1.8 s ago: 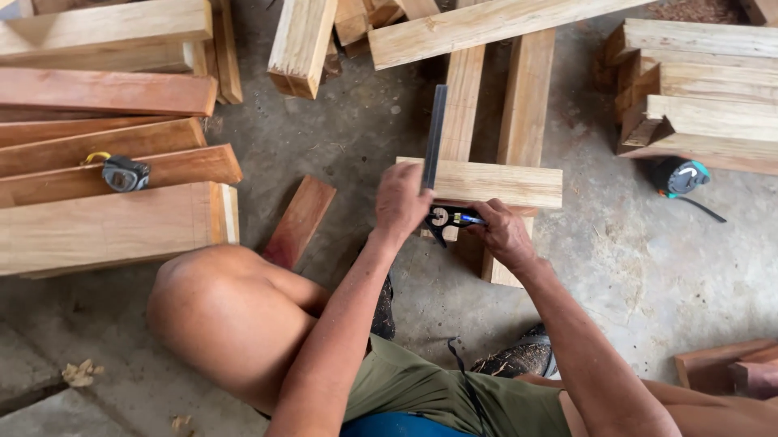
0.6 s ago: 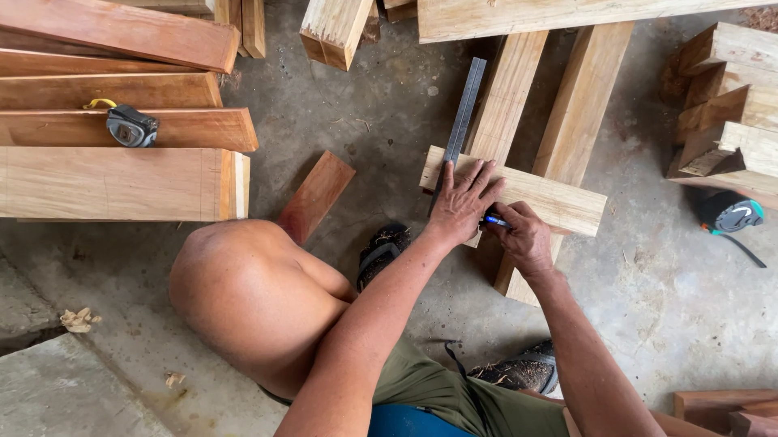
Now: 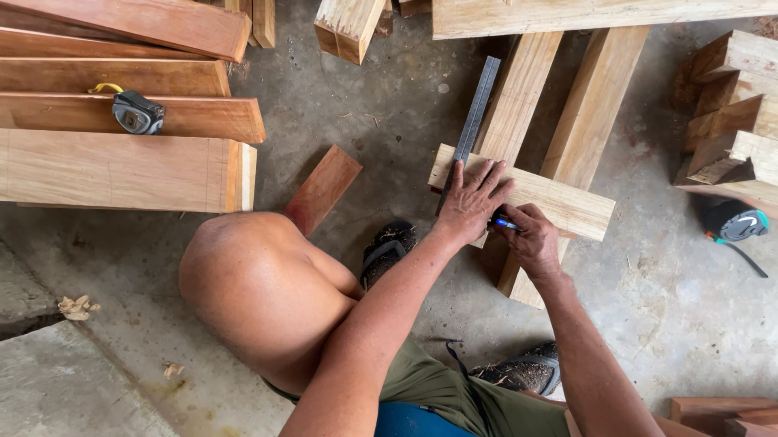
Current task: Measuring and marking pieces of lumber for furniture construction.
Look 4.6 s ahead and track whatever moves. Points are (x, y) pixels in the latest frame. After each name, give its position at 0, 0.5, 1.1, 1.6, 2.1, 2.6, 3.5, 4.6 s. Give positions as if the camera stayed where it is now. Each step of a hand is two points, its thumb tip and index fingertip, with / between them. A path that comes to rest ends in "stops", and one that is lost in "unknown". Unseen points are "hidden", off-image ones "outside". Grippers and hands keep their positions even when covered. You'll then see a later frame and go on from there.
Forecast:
combination square with steel ruler: (469, 134) (470, 132) (467, 136) (475, 121) (477, 114) (477, 120) (484, 95) (475, 148)
blue ballpoint pen: (508, 225) (507, 224) (534, 176) (451, 163) (452, 155) (447, 165) (461, 131) (528, 191)
left hand: (484, 208)/(513, 180) (487, 209)/(514, 179) (478, 203)/(516, 180) (507, 196)/(503, 164) (509, 194)/(500, 161) (500, 200)/(501, 166) (496, 210)/(511, 188) (499, 201)/(507, 179)
right hand: (499, 225)/(502, 203) (499, 224)/(502, 204) (535, 157)/(514, 167) (443, 172)/(455, 165) (442, 168)/(455, 163) (439, 173)/(451, 169) (452, 138)/(462, 134) (525, 211)/(536, 175)

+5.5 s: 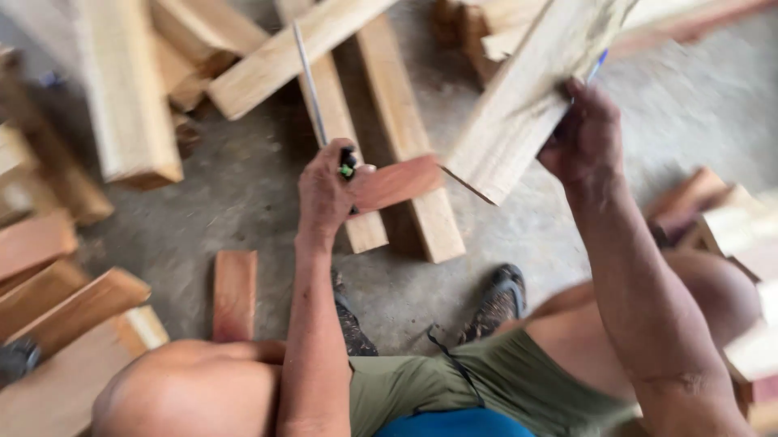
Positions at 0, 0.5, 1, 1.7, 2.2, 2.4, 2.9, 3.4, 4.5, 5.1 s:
combination square with steel ruler: (323, 136) (424, 144) (441, 159) (447, 165) (435, 186) (456, 168) (456, 171) (452, 167) (333, 102) (251, 138)
blue ballpoint pen: (594, 70) outside outside outside (562, 436) outside outside (564, 419) (644, 360) (417, 229)
short pale wood board: (541, 85) outside outside (559, 417) (586, 398) (583, 405) (583, 405) (570, 393) hidden hidden
short reddish wood board: (395, 183) (395, 183) (395, 183) (395, 183) (395, 183) (395, 183) (395, 183) (395, 183) (395, 183) (355, 163)
left hand: (368, 167)/(349, 148) (433, 160)/(430, 147) (454, 174)/(449, 159) (456, 190)/(449, 177) (466, 177)/(452, 173) (462, 188)/(457, 174) (464, 192)/(460, 179) (456, 191)/(453, 178) (377, 114)/(352, 94) (327, 186)/(311, 166)
right hand: (587, 88)/(549, 79) outside outside (560, 425)/(562, 429) (567, 422)/(553, 418) outside/(578, 436) (571, 428)/(571, 423) (536, 408)/(589, 403) (581, 331)/(566, 314) (402, 218)/(387, 226)

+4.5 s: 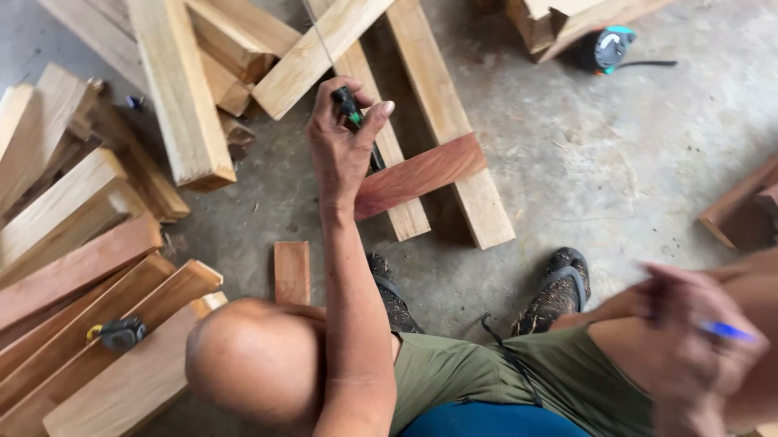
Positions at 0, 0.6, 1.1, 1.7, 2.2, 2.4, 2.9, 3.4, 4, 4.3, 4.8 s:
combination square with steel ruler: (344, 100) (296, 145) (319, 146) (334, 210) (339, 203) (335, 207) (314, 169) (311, 167) (403, 104) (487, 156) (454, 162)
blue ballpoint pen: (717, 329) (461, 209) (470, 218) (485, 228) (489, 238) (487, 240) (483, 235) (432, 184) (460, 223) (482, 234) (498, 217)
short reddish wood board: (419, 176) (392, 153) (406, 158) (403, 165) (408, 154) (405, 158) (412, 173) (416, 168) (419, 179) stops
left hand: (386, 103)/(360, 89) (367, 179)/(350, 162) (368, 201)/(363, 154) (373, 189)/(371, 188) (370, 154)/(380, 176) (368, 161)/(376, 179) (378, 215)/(373, 180) (382, 211)/(367, 168) (443, 120)/(422, 121) (491, 195)/(484, 180) (447, 209)/(435, 188)
right hand: (634, 300)/(620, 283) (445, 200)/(430, 210) (457, 200)/(447, 209) (468, 216)/(459, 223) (471, 222)/(460, 228) (471, 223)/(460, 231) (484, 210)/(459, 226) (423, 183)/(422, 174) (466, 181)/(447, 198) (485, 207)/(478, 201) (479, 206)/(472, 199)

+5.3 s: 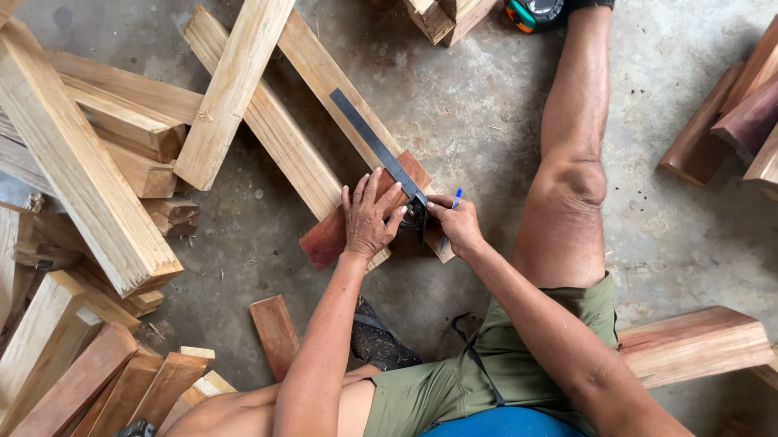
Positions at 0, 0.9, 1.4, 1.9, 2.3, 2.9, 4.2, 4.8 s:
blue ballpoint pen: (453, 210) (453, 205) (454, 205) (454, 206) (438, 177) (417, 168) (442, 178) (400, 120)
right hand: (429, 204)/(424, 198) (428, 202)/(423, 195) (428, 203)/(423, 195) (438, 197)/(431, 196) (424, 170)/(424, 172) (409, 173)/(402, 163) (431, 174)/(436, 175) (387, 125)/(395, 130)

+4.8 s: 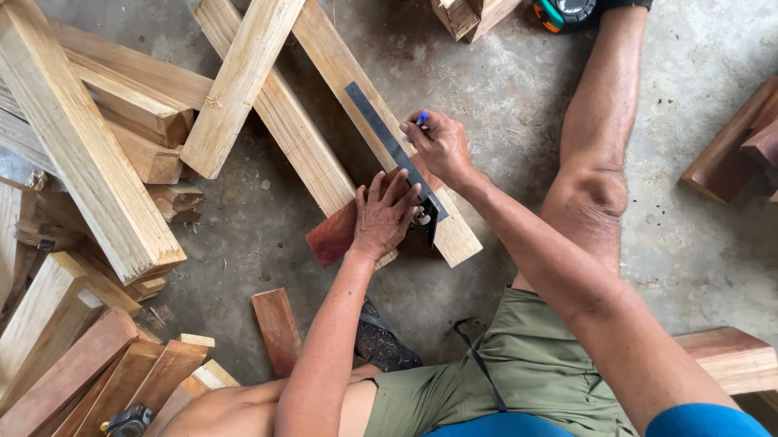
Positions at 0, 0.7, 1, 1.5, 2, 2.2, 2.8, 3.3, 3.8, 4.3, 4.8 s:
combination square with steel ruler: (400, 157) (404, 155) (408, 149) (409, 151) (410, 153) (410, 152) (413, 155) (412, 155) (412, 152) (374, 182) (284, 241)
blue ballpoint pen: (419, 123) (456, 194) (463, 193) (463, 192) (464, 191) (464, 191) (473, 167) (445, 166) (487, 185) (424, 235) (386, 224)
left hand: (415, 210)/(419, 186) (419, 207)/(425, 186) (425, 204)/(431, 184) (425, 204)/(431, 185) (426, 204)/(432, 185) (426, 205)/(432, 185) (426, 205)/(431, 186) (425, 207)/(433, 186) (427, 203)/(433, 185) (403, 204)/(384, 184) (296, 258)/(287, 238)
right hand: (406, 127)/(412, 133) (442, 200)/(440, 198) (449, 196)/(445, 196) (449, 195)/(445, 196) (450, 196)/(446, 197) (450, 195)/(446, 196) (459, 162)/(460, 158) (442, 171)/(434, 164) (464, 195)/(474, 203) (412, 234)/(409, 225) (373, 251)/(351, 215)

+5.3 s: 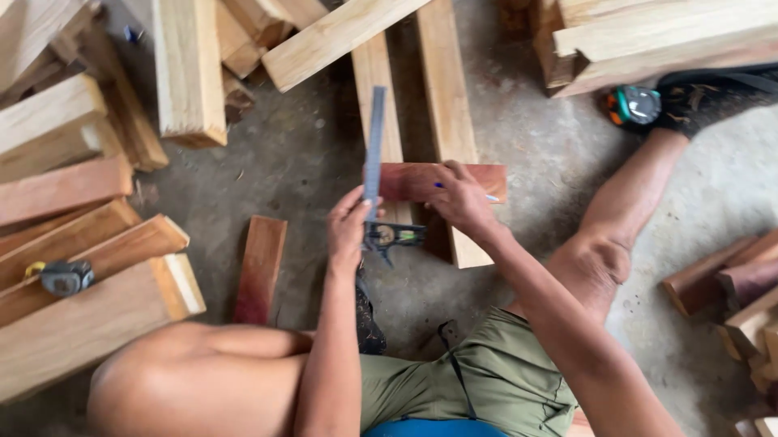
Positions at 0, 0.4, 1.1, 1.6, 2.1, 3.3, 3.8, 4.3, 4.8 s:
combination square with steel ruler: (372, 185) (413, 188) (415, 140) (413, 139) (413, 137) (415, 120) (417, 104) (417, 113) (415, 131)
blue ballpoint pen: (463, 192) (455, 242) (467, 208) (473, 205) (474, 204) (404, 166) (399, 146) (395, 166) (445, 128)
left hand: (369, 202)/(369, 185) (411, 204)/(408, 191) (448, 192)/(453, 165) stops
right hand: (432, 203)/(434, 169) (447, 251)/(447, 222) (456, 213)/(454, 189) (457, 210)/(457, 184) (457, 210)/(458, 184) (400, 152)/(400, 157) (394, 146)/(399, 143) (390, 163)/(393, 157) (430, 136)/(433, 132)

